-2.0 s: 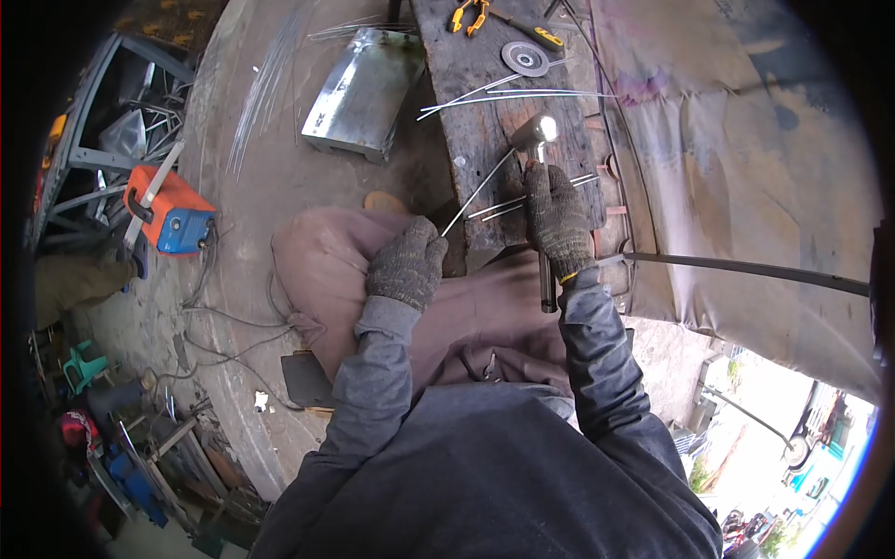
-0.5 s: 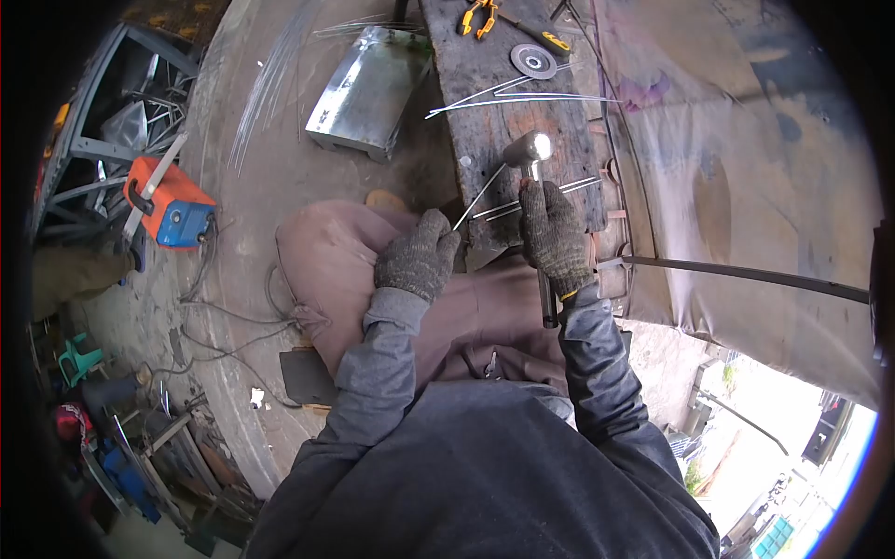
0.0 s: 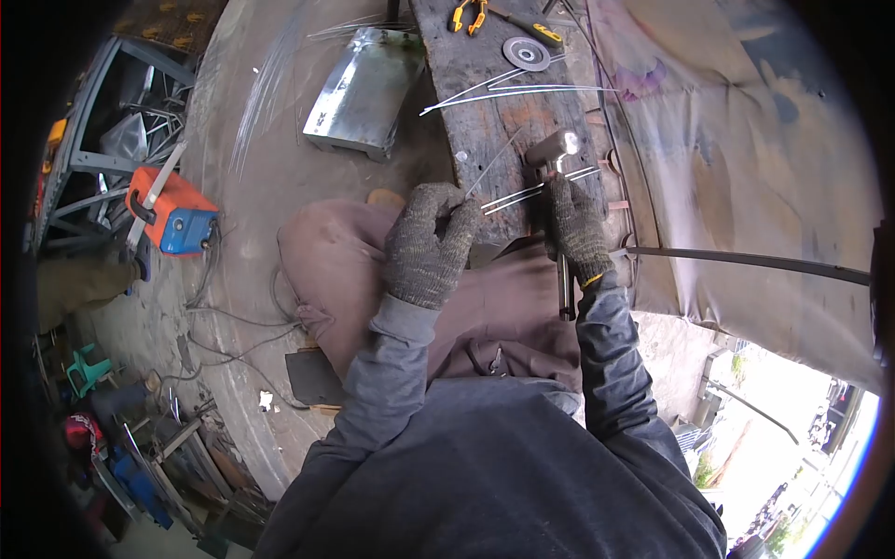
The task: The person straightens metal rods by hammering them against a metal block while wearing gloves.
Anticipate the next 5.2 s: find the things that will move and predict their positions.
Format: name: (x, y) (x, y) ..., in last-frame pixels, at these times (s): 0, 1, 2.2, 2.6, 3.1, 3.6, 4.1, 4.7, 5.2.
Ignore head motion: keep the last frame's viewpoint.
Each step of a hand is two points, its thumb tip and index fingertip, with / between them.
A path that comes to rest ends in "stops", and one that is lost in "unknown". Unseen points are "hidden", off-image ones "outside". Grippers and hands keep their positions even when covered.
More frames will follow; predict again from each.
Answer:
steel T-shaped hammer: (559, 193) (557, 175) (557, 167) (551, 197) (550, 196) (531, 199) (531, 195) (538, 185) (554, 162)
thin metal rod: (495, 159) hidden hidden (504, 165) (490, 176) stops
left hand: (474, 212)/(460, 203) (571, 188)/(548, 169) (553, 189)/(544, 173) (476, 224)/(471, 216) (442, 237)/(437, 232) (448, 236)/(443, 232) (446, 236)/(444, 231) (443, 239)/(440, 234) (437, 248)/(433, 243)
right hand: (560, 179)/(544, 203) (543, 197)/(542, 191) (550, 189)/(541, 192) (547, 193)/(543, 191) (538, 200)/(540, 187) (515, 190)/(515, 213) (523, 187)/(516, 207) (529, 171)/(527, 186) (549, 148)/(537, 164)

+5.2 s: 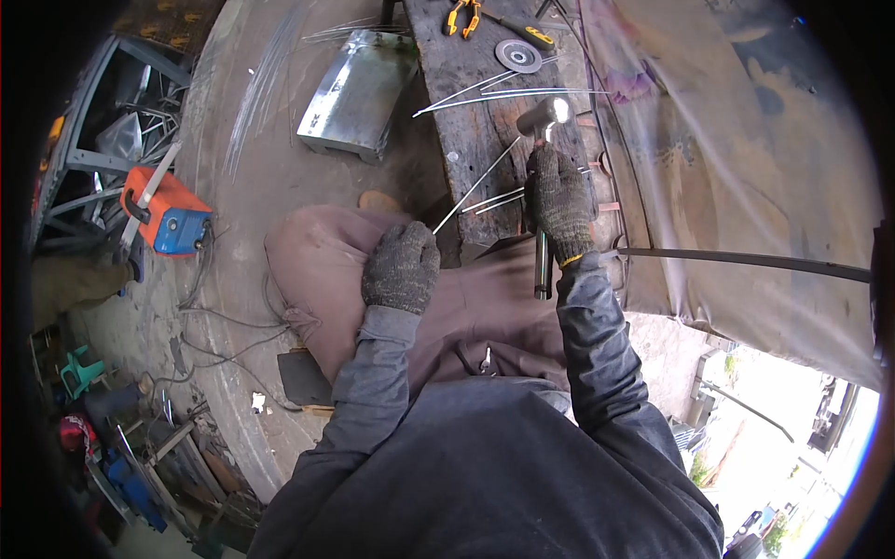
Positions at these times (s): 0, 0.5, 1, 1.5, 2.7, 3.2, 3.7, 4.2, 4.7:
steel T-shaped hammer: (544, 162) (539, 162) (565, 177) (565, 175) (564, 177) (564, 177) (564, 179) (563, 178) (522, 179)
thin metal rod: (478, 183) (478, 185) (476, 182) hidden hidden (475, 175) (494, 149) (495, 149) (486, 158)
left hand: (428, 247)/(424, 243) (427, 248)/(423, 245) (434, 241)/(428, 235) (558, 183)/(541, 140) (505, 193)/(481, 160) (430, 224)/(422, 211) (454, 198)/(448, 188) stops
right hand: (539, 148)/(527, 164) (531, 147)/(523, 176) (554, 167)/(558, 158) (561, 163)/(555, 159) (561, 163)/(554, 165) (562, 164)/(555, 166) (560, 165)/(555, 166) (562, 166)/(555, 167) (517, 170)/(512, 180)

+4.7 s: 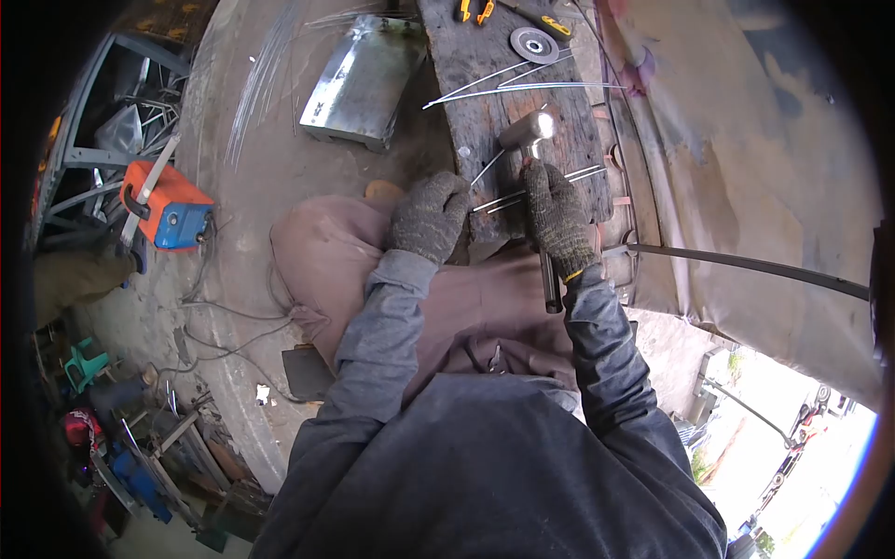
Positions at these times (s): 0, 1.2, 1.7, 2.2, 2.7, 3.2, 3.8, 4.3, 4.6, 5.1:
steel T-shaped hammer: (537, 177) (556, 150) (568, 151) (561, 148) (559, 150) (581, 165) (585, 163) (582, 166) (580, 166) (571, 169)
left hand: (466, 197)/(461, 189) (464, 207)/(458, 200) (463, 208)/(458, 201) (460, 213)/(456, 205) (459, 213)/(455, 205) (478, 198)/(465, 174) (595, 191)/(571, 143) (538, 203)/(526, 164) (459, 225)/(453, 204) (458, 224)/(457, 210)
right hand: (533, 169)/(526, 178) (552, 135)/(541, 149) (567, 137)/(555, 150) (555, 134)/(550, 149) (555, 144)/(553, 146) (575, 164)/(576, 143) (582, 150)/(564, 157) (572, 162)/(574, 147) (576, 165)/(573, 140) (573, 159)/(562, 157)

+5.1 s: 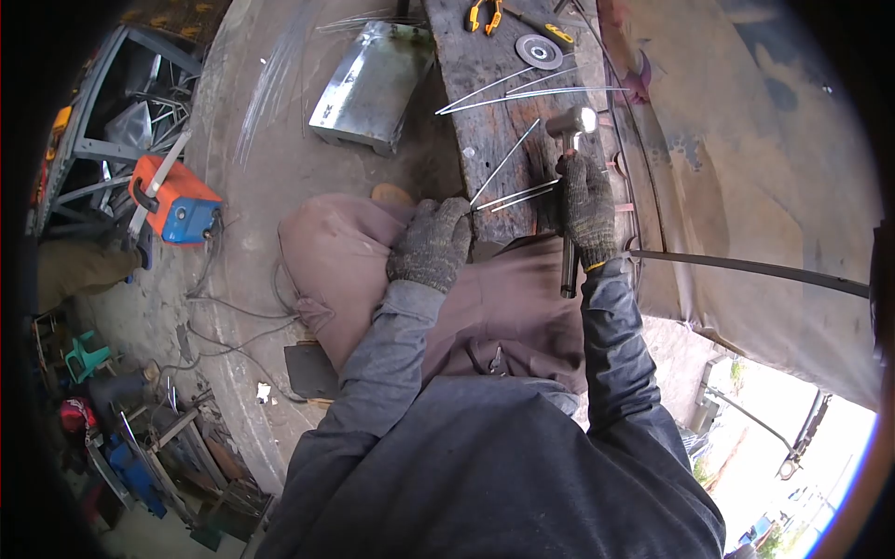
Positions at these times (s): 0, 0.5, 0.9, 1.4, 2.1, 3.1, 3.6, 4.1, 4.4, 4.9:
steel T-shaped hammer: (572, 170) (542, 179) (533, 197) (524, 214) (584, 187) (606, 192) stops
left hand: (461, 223)/(460, 210) (464, 225)/(462, 210) (465, 225)/(464, 211) (469, 223)/(469, 205) (473, 214)/(468, 199) (601, 165)/(596, 114) (598, 160)/(600, 107) (603, 161)/(592, 97) (605, 153)/(590, 90) (608, 166)/(610, 126)
right hand: (574, 159)/(563, 159) (532, 172)/(533, 183) (523, 195)/(522, 208) (517, 219)/(514, 219) (583, 174)/(570, 188) (606, 176)/(583, 190) stops

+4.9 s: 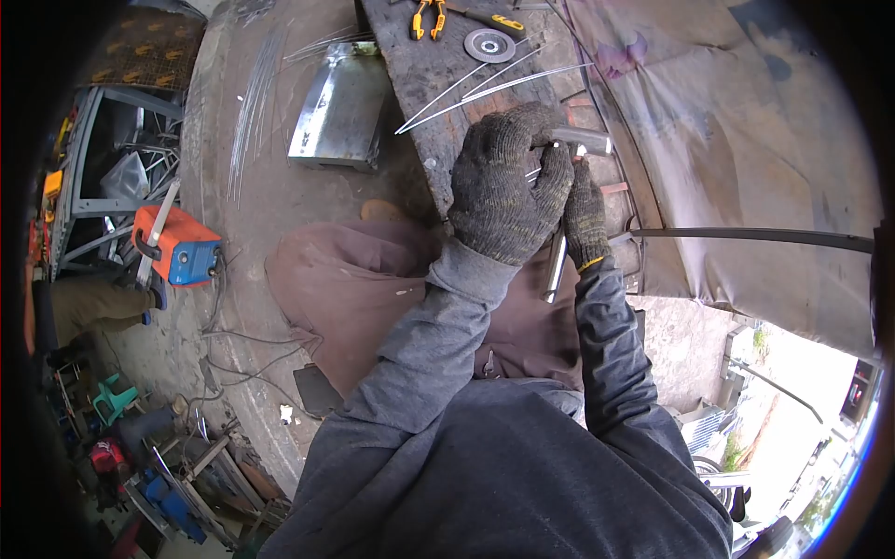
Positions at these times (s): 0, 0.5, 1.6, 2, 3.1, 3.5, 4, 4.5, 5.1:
left hand: (554, 156)/(546, 113) (535, 182)/(529, 154) (539, 207)/(520, 190) (524, 199)/(507, 187) (439, 197)/(421, 180) (449, 205)/(433, 191) (481, 217)/(477, 194) (475, 233)/(468, 214) (493, 224)/(489, 202)
right hand: (579, 160)/(556, 179) (579, 160)/(558, 181) (581, 159)/(561, 178) (579, 158)/(559, 177) (680, 400)/(639, 339) (680, 405)/(642, 348) (670, 422)/(636, 365) (667, 429)/(630, 370) (638, 432)/(594, 373)

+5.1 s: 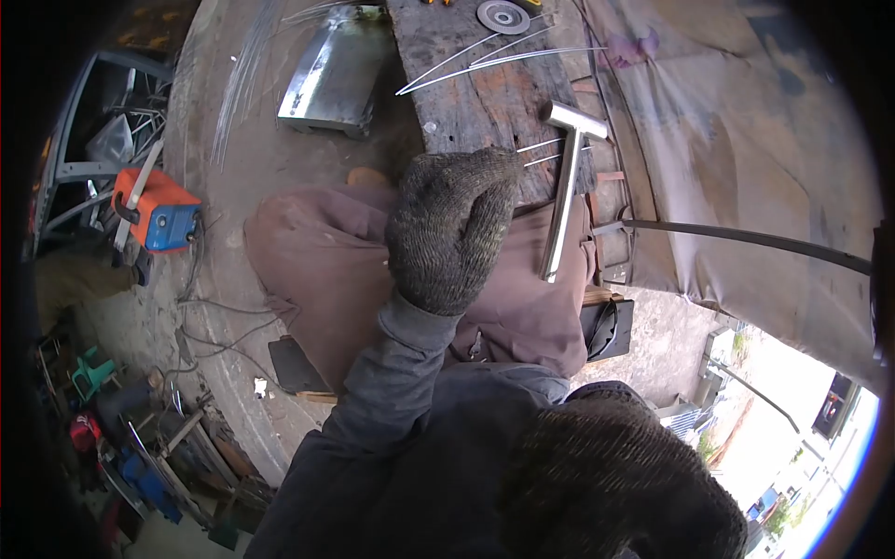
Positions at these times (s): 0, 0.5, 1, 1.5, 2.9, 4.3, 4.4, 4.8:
thin metal rod: hidden hidden hidden hidden (533, 142) (560, 144) stops
thin metal rod: (512, 43) (512, 43) (512, 43) (512, 43) (512, 43) (507, 45) (494, 39) hidden
left hand: (504, 189)/(503, 164) (513, 186)/(496, 160) (525, 182)/(505, 168) (523, 185)/(501, 175) (429, 171)/(418, 156) (451, 56)/(444, 52) (438, 47)/(433, 41) (440, 129)/(439, 104)
right hand: (663, 426)/(625, 360) (647, 425)/(600, 358) (647, 429)/(601, 361) (647, 437)/(599, 368) (558, 177)/(580, 179) stops

